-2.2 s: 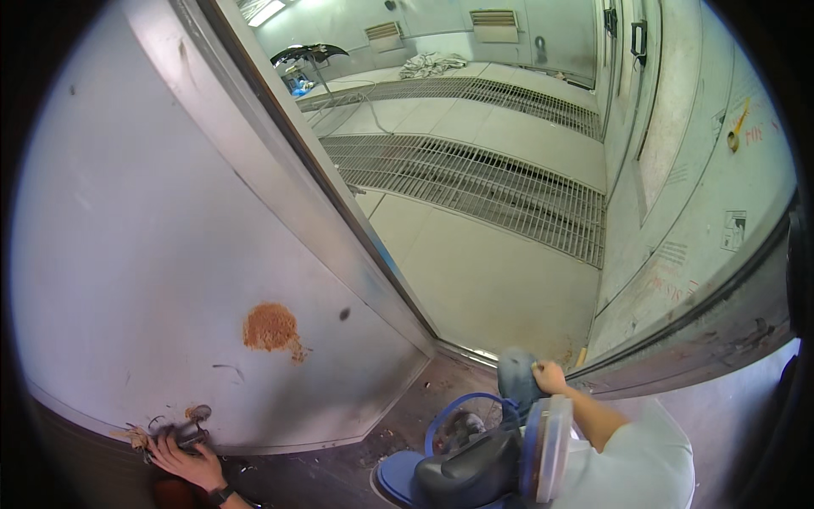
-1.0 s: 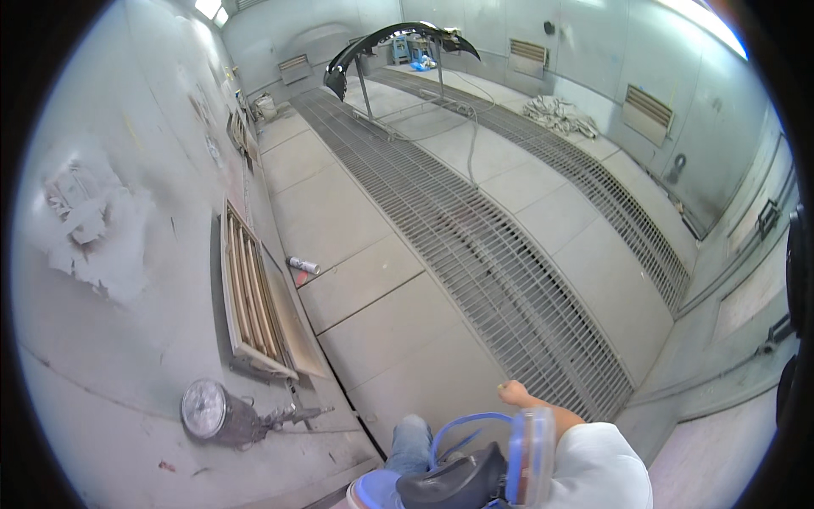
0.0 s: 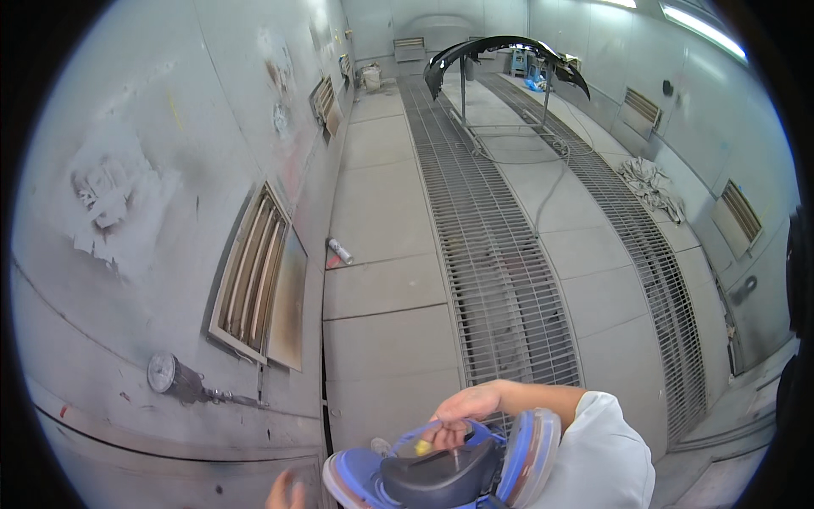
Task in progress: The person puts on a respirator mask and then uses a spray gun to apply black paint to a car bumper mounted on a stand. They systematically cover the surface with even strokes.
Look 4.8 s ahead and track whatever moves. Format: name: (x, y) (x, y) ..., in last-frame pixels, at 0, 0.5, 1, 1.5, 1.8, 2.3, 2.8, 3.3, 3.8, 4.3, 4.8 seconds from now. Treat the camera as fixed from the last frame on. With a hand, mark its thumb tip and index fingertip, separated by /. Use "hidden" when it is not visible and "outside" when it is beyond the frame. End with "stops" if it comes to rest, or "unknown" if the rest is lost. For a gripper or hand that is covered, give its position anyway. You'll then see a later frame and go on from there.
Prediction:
left hand: (298, 484)/(288, 467) (421, 349)/(426, 348) (356, 444)/(379, 400) outside/(359, 488) outside unknown
right hand: (432, 421)/(429, 447) (510, 332)/(512, 338) (504, 483)/(494, 391) (370, 293)/(410, 380) (435, 125)/(443, 237) (101, 204)/(257, 330) unknown

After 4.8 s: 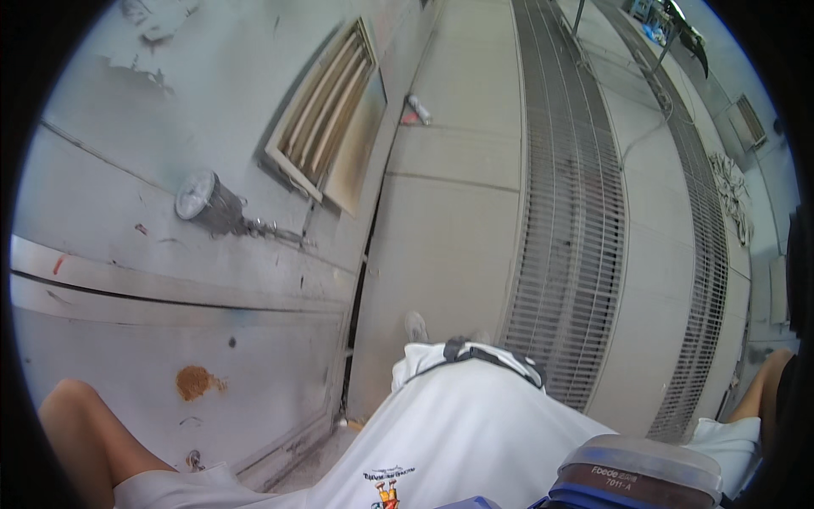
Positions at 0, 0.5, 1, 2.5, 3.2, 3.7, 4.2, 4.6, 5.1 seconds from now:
spray gun with grey paint cup: (240, 224) (240, 224) (240, 224) (308, 191) (534, 65) (574, 80) (585, 87) (602, 74) (587, 49)
grey air hose: (642, 137) (642, 137) (642, 137) (642, 137) (642, 137) (642, 137) (617, 137) (665, 80) (667, 29)

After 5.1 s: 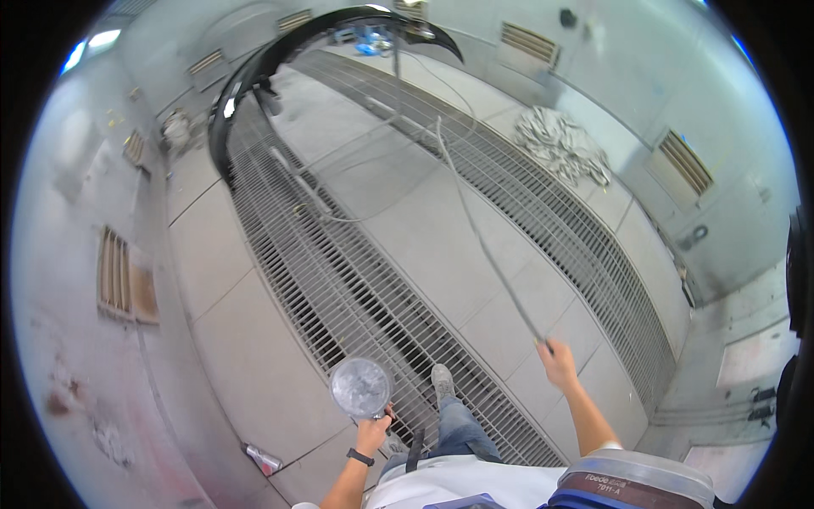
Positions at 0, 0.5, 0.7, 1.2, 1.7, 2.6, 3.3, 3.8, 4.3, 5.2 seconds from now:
spray gun with grey paint cup: (366, 398) (251, 417) (178, 423) hidden (64, 288) (489, 58) (455, 231) (332, 215) (253, 296) (189, 227)
grey air hose: (483, 248) (451, 497) outside (461, 443) (498, 340) (358, 375) (179, 351) (148, 266) (131, 216) (156, 144)
left hand: (387, 422)/(388, 414) (281, 454)/(283, 445) (233, 475)/(236, 460) (124, 507)/(156, 499) (151, 379)/(205, 406) (391, 395)/(385, 398) (188, 381)/(189, 389) (157, 313)/(156, 319) (157, 252)/(158, 254) (167, 182)/(168, 184)
right hand: (539, 343)/(546, 349) (587, 475)/(616, 452) outside outside/(260, 495) (314, 469)/(290, 432) (458, 205)/(465, 107) (448, 253)/(444, 262) (321, 231)/(328, 240) (240, 300)/(254, 312) (186, 225)/(195, 234)

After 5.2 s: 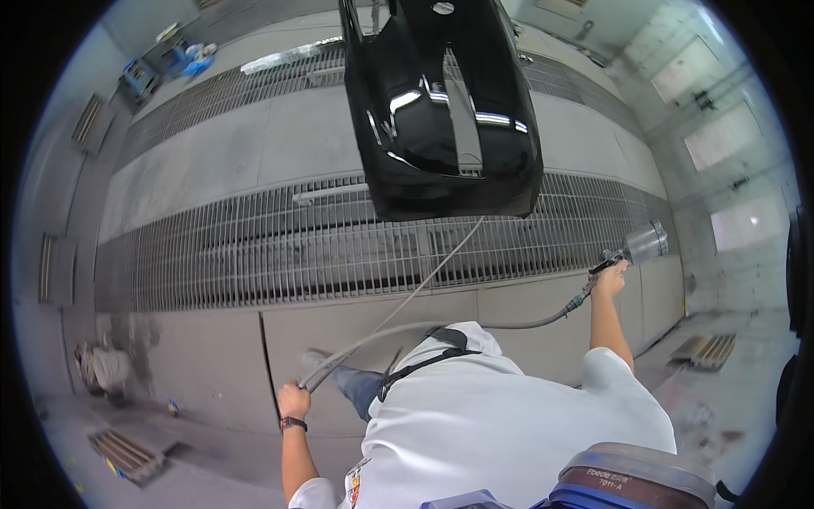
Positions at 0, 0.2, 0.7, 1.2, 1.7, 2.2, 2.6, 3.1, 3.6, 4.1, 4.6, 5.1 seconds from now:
spray gun with grey paint cup: (626, 253) (589, 295) (305, 138) (184, 55) (191, 26) (215, 13) (224, 5) (219, 7) (215, 9) outside outside outside
grey air hose: (407, 327) (331, 341) (175, 256) (108, 179) (164, 94) (223, 31) (224, 22) (211, 24) (207, 23) (211, 33) (229, 48) (241, 48)
left hand: (306, 390)/(304, 390) (234, 384)/(235, 383) (129, 308)/(129, 314) (69, 203)/(68, 206) (164, 95)/(170, 89) (208, 28)/(209, 27) (218, 17)/(219, 18) (213, 14)/(209, 17) (209, 16)/(205, 20) (213, 51)/(226, 49) (234, 80)/(240, 85) (239, 74)/(241, 75)
right hand: (626, 256)/(605, 264) (588, 294)/(567, 296) (272, 165)/(298, 146) (163, 93)/(167, 76) (174, 49)/(188, 40) (205, 20)/(218, 12) (215, 10)/(227, 5) (215, 17)/(225, 10) (209, 20)/(218, 13) outside/(231, 2) outside/(248, 5) outside

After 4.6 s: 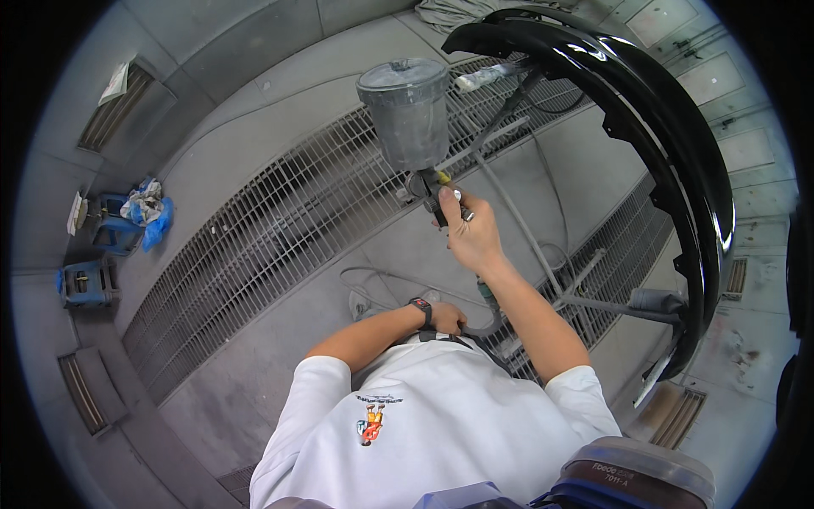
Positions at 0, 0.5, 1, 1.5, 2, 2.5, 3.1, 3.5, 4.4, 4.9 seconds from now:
spray gun with grey paint cup: (422, 169) (534, 160) (509, 133) (480, 135) (458, 141) (455, 139) (466, 134) (466, 135) (478, 135) (702, 163)
grey air hose: (481, 331) (471, 303) (494, 309) (489, 296) (495, 316) (500, 317) (497, 310) (498, 310) (501, 306) (526, 302)
left hand: (459, 336)/(459, 330) (380, 285)/(371, 277) (390, 268)/(386, 262) (455, 238)/(456, 225) (499, 210)/(501, 195) (500, 215)/(503, 193) (516, 198)/(504, 200) (515, 202)/(509, 199) (524, 206)/(522, 191) (446, 295)/(443, 287)
right hand: (442, 188)/(435, 203) (560, 184)/(522, 189) (541, 149)/(511, 167) (498, 157)/(488, 174) (475, 194)/(480, 192) (477, 187)/(477, 187) (491, 185)/(496, 190) (500, 180)/(495, 187) (491, 174)/(492, 176) (731, 234)/(675, 173)

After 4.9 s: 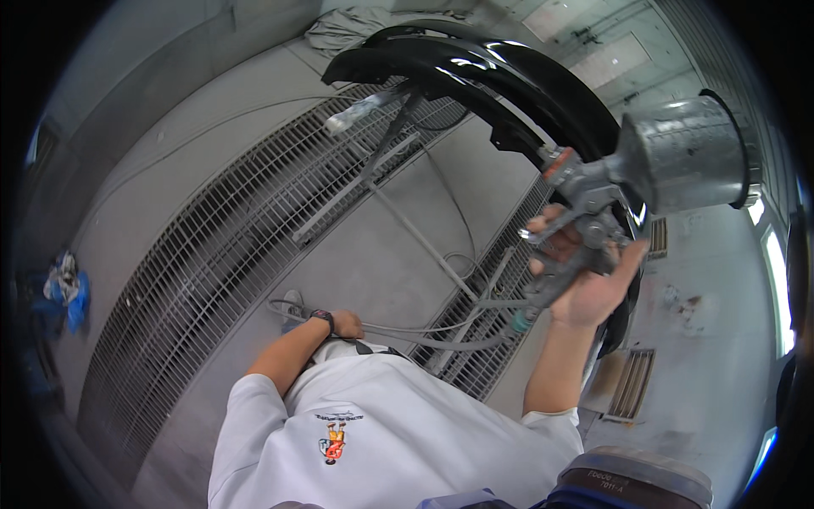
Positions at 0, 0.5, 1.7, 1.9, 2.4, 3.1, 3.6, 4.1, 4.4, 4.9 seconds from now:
spray gun with grey paint cup: (608, 178) (525, 168) (505, 144) (539, 185) (594, 283) (620, 358) (623, 368) (628, 335) (611, 270) (445, 67)
grey air hose: (432, 342) (385, 284) (357, 255) (383, 273) (446, 322) (495, 348) (505, 343) (481, 336) (417, 313) (320, 258)
left hand: (357, 338)/(353, 330) (267, 287)/(259, 285) (255, 255)/(251, 252) (271, 253)/(262, 252) (311, 262)/(304, 255) (378, 275)/(365, 263) (390, 281)/(375, 271) (352, 270)/(340, 261) (296, 255)/(291, 248) (251, 264)/(247, 262)
right hand: (648, 248)/(575, 194) (536, 188)/(518, 178) (510, 155)/(504, 155) (547, 200)/(538, 197) (598, 302)/(590, 292) (615, 372)/(604, 362) (621, 372)/(610, 368) (625, 346)/(612, 341) (609, 286)/(590, 283) (442, 80)/(434, 96)

